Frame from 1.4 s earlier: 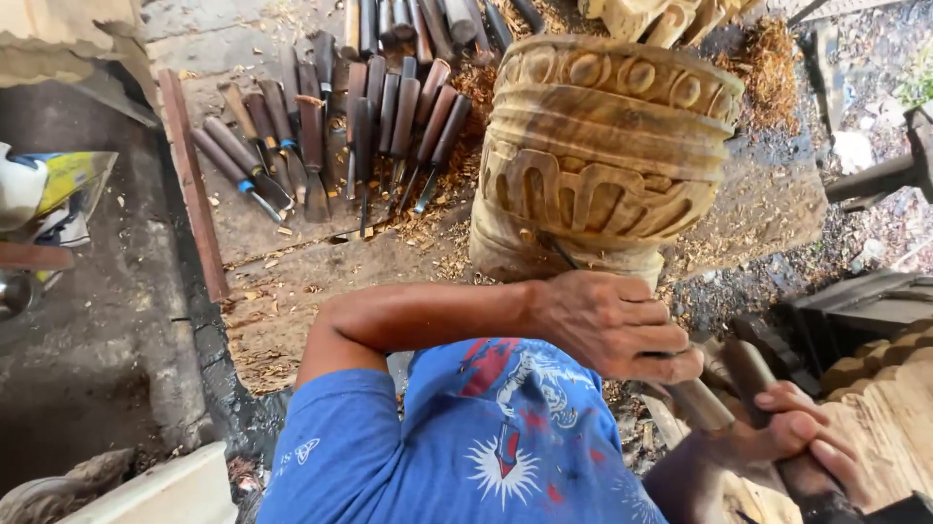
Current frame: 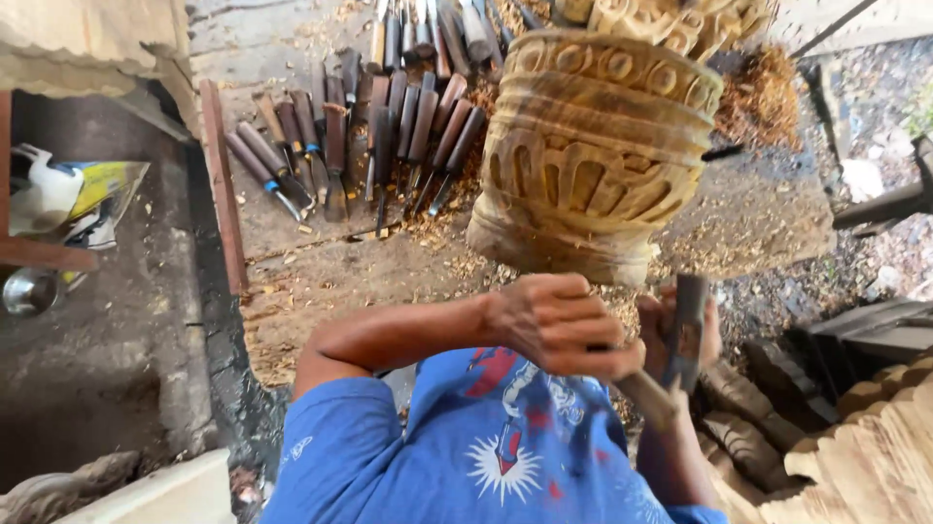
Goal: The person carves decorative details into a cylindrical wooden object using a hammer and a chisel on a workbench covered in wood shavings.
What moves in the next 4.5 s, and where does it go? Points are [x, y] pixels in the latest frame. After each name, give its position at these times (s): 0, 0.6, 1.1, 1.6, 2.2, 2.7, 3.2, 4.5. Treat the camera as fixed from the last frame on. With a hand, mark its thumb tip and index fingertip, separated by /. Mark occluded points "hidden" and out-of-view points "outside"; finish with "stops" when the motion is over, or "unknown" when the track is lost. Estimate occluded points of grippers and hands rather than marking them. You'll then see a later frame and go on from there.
claw hammer: [684, 338] [719, 255] [717, 246] [712, 248] [742, 283] [736, 271] [735, 261] [801, 348]
chisel with brown wooden handle: [639, 387] [463, 207] [478, 222] [376, 178] [372, 147] [347, 147] stops
chisel with dark gray handle: [382, 153] [382, 153] [382, 153] [382, 153] [382, 153] [382, 153] [368, 145] [719, 332]
left hand: [619, 346]/[632, 340] [496, 222]/[487, 223] [497, 223]/[481, 212] [398, 193]/[372, 180] [375, 175]/[347, 143] [414, 151]/[400, 142] [375, 164]/[359, 163] [694, 340]/[698, 289]
right hand: [653, 299]/[660, 310] [660, 239]/[681, 233] [668, 231]/[681, 226] [665, 235]/[675, 227] [715, 257]/[720, 263] [703, 238]/[710, 256] [696, 240]/[705, 257] [742, 326]/[750, 322]

